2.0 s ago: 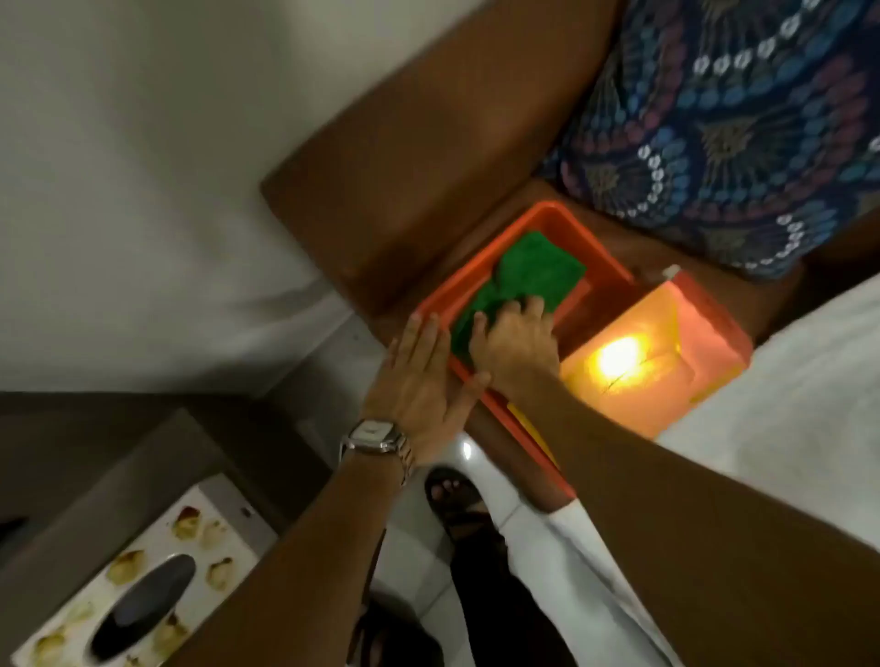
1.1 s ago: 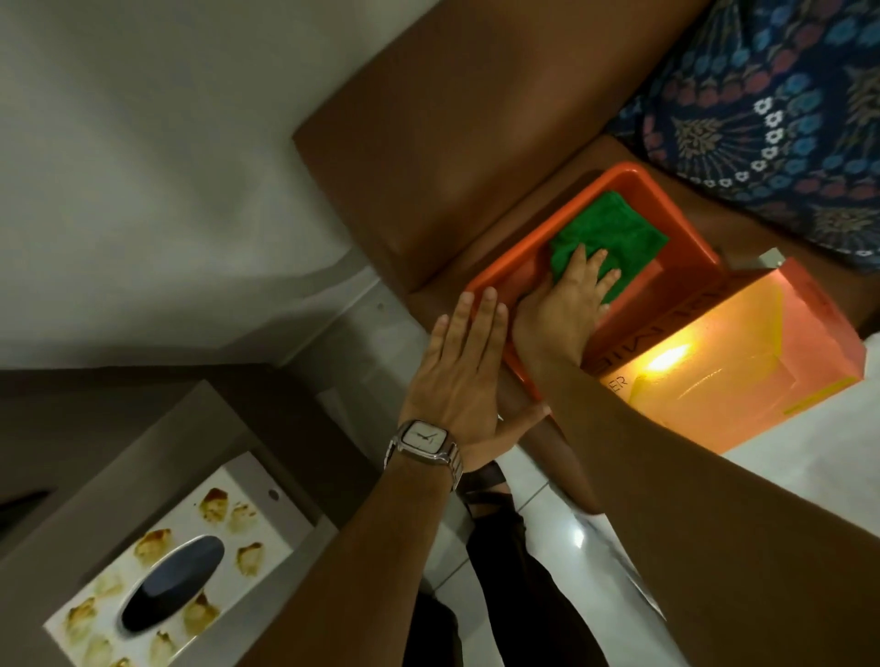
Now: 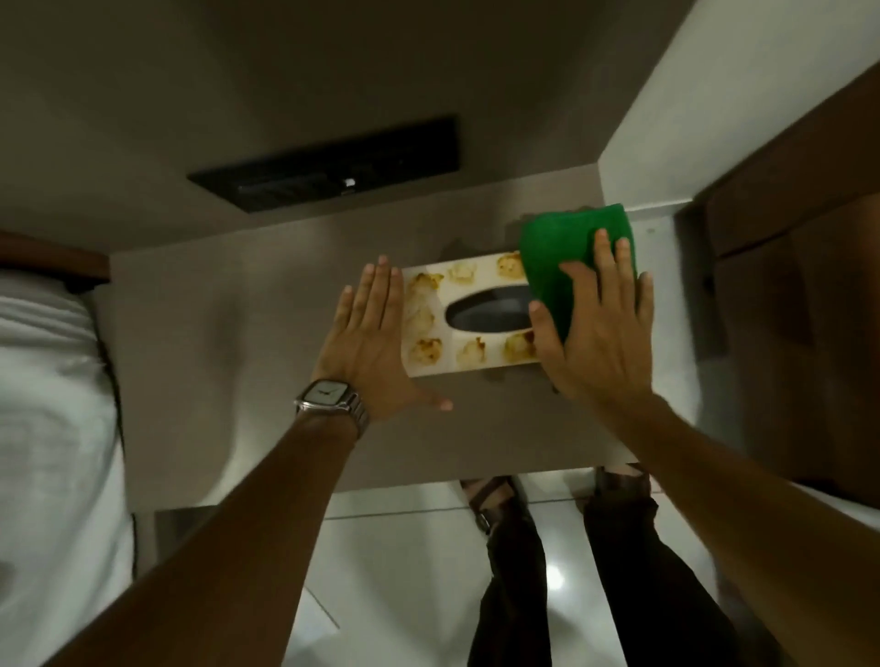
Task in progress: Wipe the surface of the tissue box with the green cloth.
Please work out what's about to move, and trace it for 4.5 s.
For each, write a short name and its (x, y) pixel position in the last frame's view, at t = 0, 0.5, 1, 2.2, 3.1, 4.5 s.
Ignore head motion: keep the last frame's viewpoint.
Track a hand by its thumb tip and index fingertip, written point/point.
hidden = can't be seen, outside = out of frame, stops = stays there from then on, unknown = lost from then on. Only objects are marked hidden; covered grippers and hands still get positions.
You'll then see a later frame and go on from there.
green cloth: (567, 261) (525, 272) (539, 258) (508, 280) (518, 264) (493, 301)
left hand: (453, 404)/(393, 270) (445, 382)/(407, 261) (451, 389)/(409, 261) (449, 392)/(409, 264) (455, 383)/(400, 266) (495, 304)/(434, 230)
right hand: (540, 306)/(565, 273) (485, 302)/(516, 247) (499, 277)/(532, 224) (499, 338)/(513, 283) (482, 292)/(507, 240) (566, 215)/(580, 175)

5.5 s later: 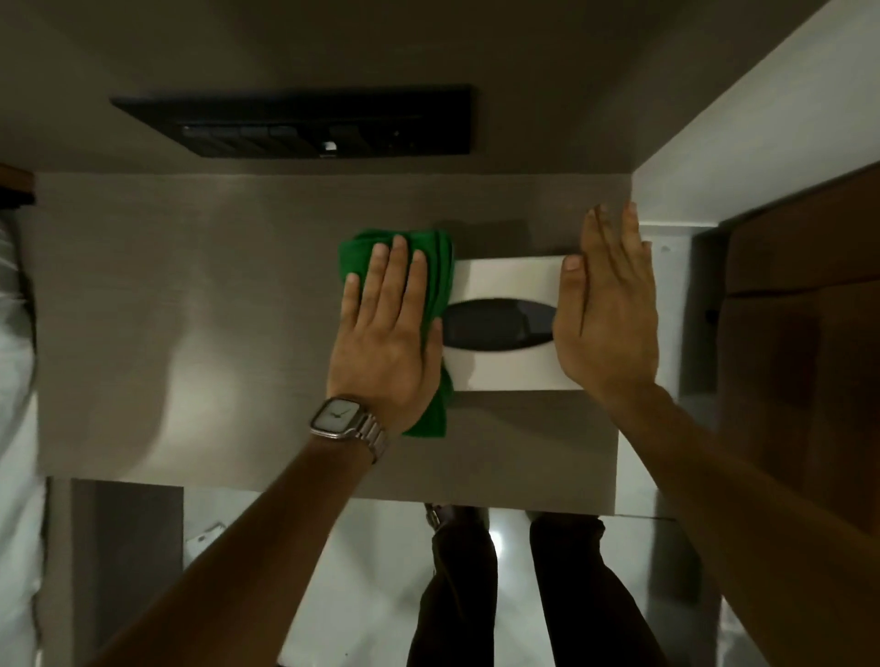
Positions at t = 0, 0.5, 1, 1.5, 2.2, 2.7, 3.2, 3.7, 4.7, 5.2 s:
green cloth: (406, 309) (398, 312) (391, 317) (400, 311) (417, 307) (446, 312) (432, 313) (470, 301) (535, 305) (516, 309)
left hand: (439, 316)/(412, 255) (418, 299)/(372, 256) (413, 291)/(360, 248) (414, 292)/(362, 246) (498, 347)/(461, 284) (526, 348)/(486, 280) (484, 348)/(463, 284) (536, 313)/(511, 252) (404, 304)/(374, 255) (400, 303)/(376, 255)
right hand: (579, 255)/(603, 211) (566, 259)/(598, 210) (549, 265)/(587, 209) (548, 261)/(592, 204) (553, 259)/(594, 204) (554, 262)/(594, 204) (562, 259)/(596, 204) (568, 258)/(599, 207) (439, 328)/(465, 264) (439, 315)/(474, 256)

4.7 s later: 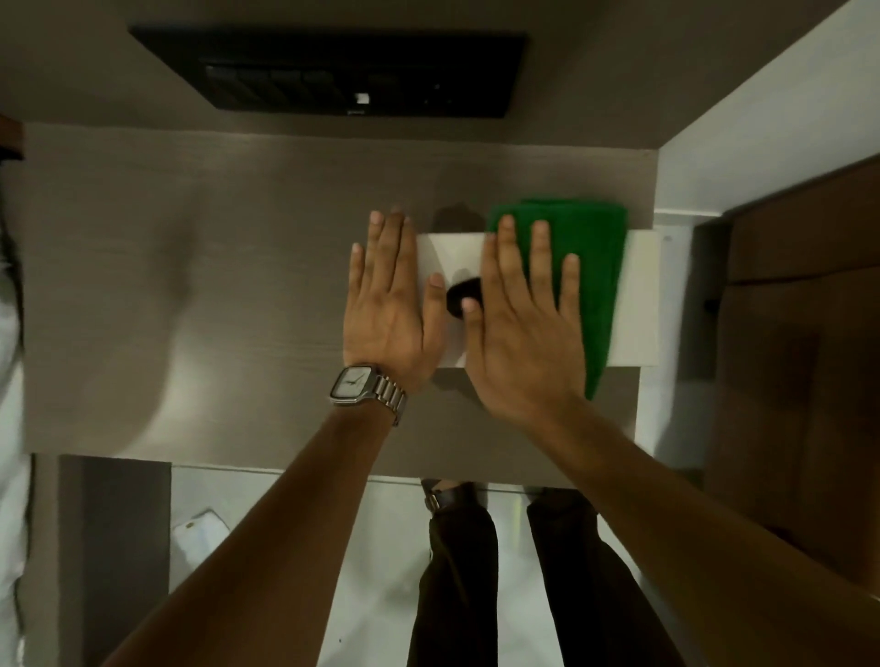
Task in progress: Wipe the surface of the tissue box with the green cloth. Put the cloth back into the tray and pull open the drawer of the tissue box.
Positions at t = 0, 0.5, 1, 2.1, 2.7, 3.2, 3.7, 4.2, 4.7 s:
green cloth: (567, 275) (542, 280) (558, 281) (625, 286) (694, 322) outside outside outside outside
white tissue box cover with oval opening: (506, 298) (506, 298) (506, 298) (506, 298) (506, 298) (506, 298) (506, 298) (506, 298) (531, 308)
left hand: (433, 271)/(399, 221) (429, 269)/(400, 221) (451, 276)/(404, 216) (433, 268)/(401, 218) (548, 272)/(514, 196) outside outside outside (497, 300)/(456, 222)
right hand: (468, 297)/(495, 232) (468, 283)/(505, 224) (487, 289)/(529, 224) (588, 261)/(644, 213) (811, 315)/(845, 295) outside outside outside (608, 305)/(662, 277)

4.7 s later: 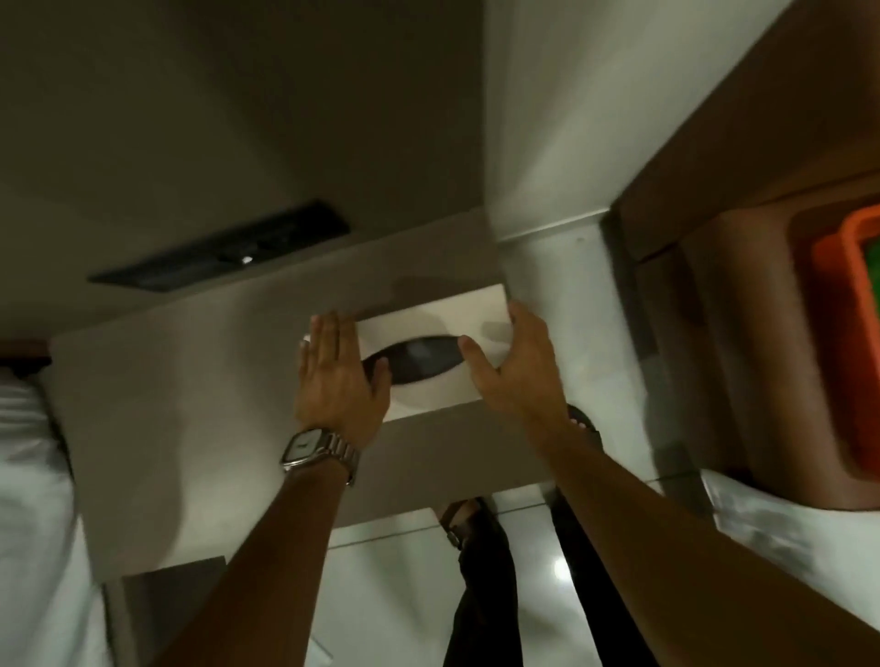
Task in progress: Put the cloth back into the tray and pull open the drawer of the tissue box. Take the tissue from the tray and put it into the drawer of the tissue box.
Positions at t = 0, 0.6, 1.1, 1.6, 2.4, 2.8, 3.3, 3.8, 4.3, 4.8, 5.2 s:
white tissue box cover with oval opening: (415, 359) (418, 357) (412, 344) (415, 384) (429, 442) (422, 450) stops
left hand: (382, 364)/(335, 318) (361, 370)/(331, 382) (352, 357)/(321, 376) (347, 401)/(304, 411) (371, 459)/(340, 463) (369, 426)/(293, 413) (840, 308)/(803, 249) outside outside outside outside
right hand: (458, 341)/(503, 303) (459, 338)/(510, 323) (454, 327)/(505, 311) (461, 376)/(513, 353) (461, 433)/(518, 412) (461, 406)/(530, 380) outside outside outside outside outside

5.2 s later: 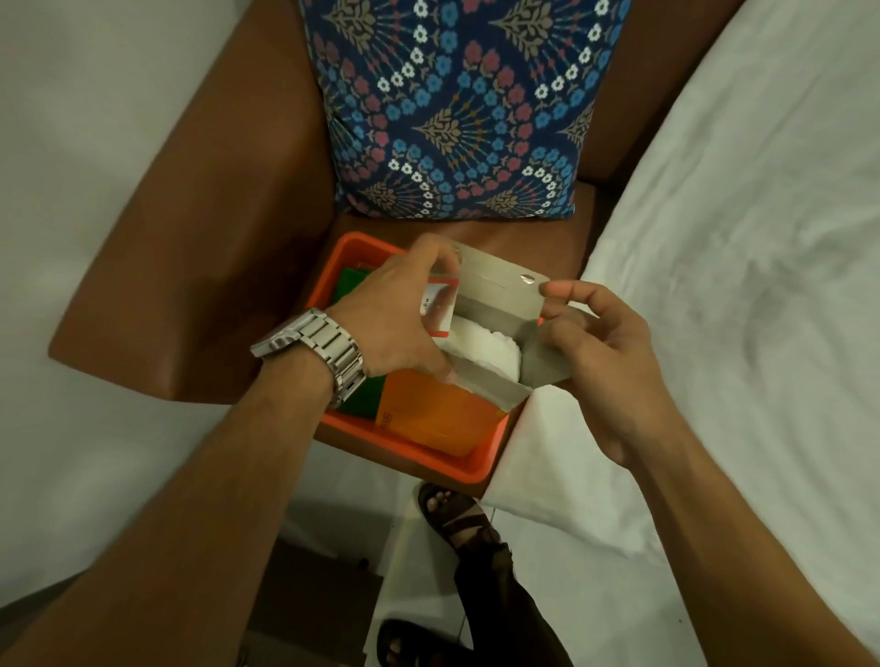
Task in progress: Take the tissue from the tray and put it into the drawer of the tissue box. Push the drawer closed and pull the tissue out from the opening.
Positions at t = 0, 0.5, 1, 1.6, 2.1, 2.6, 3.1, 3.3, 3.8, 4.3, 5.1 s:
orange cardboard tissue carton: (461, 371) (466, 376) (461, 384) (462, 383) (451, 394) (439, 406) (439, 406) (439, 406) hidden hidden hidden
stack of white tissues: (484, 348) (484, 348) (463, 336) (483, 246) (610, 123) (455, 242) (61, 612) outside outside outside outside
left hand: (455, 387)/(464, 271) (470, 380)/(466, 270) (466, 383)/(467, 267) (477, 348)/(473, 241) unknown
right hand: (545, 327)/(540, 294) (514, 347)/(517, 311) (476, 328)/(476, 319) (470, 264)/(485, 235) (523, 212)/(523, 174) (433, 261)/(432, 266) (174, 498)/(184, 477) (73, 642)/(93, 609) outside outside/(178, 645) outside

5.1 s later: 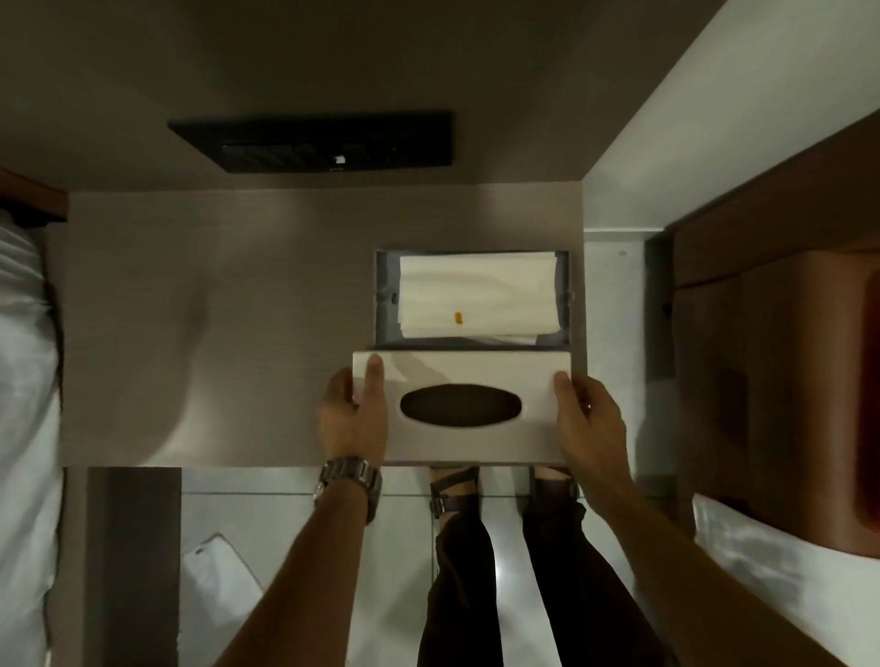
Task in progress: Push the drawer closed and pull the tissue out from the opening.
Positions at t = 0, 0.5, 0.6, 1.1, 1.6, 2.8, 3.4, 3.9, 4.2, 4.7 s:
white tissue box cover with oval opening: (461, 406) (459, 404) (463, 373) (478, 290) stops
stack of white tissues: (478, 296) (478, 296) (478, 296) (478, 296) (478, 296) (478, 296) (457, 298) (452, 298) (450, 297) (457, 296)
left hand: (371, 357)/(375, 371) (359, 375)/(359, 379) (360, 344)/(360, 351) (401, 242)/(391, 269) (371, 254)/(385, 283) (369, 278)/(385, 291) (467, 360)/(419, 245) (463, 358)/(418, 247) stops
right hand: (562, 373)/(559, 379) (579, 368)/(562, 369) (591, 338)/(569, 343) (591, 263)/(571, 284) (576, 265)/(557, 286) (576, 260)/(563, 296) (474, 294)/(479, 291) (471, 289)/(477, 284) (465, 288)/(471, 289) (472, 294)/(486, 291)

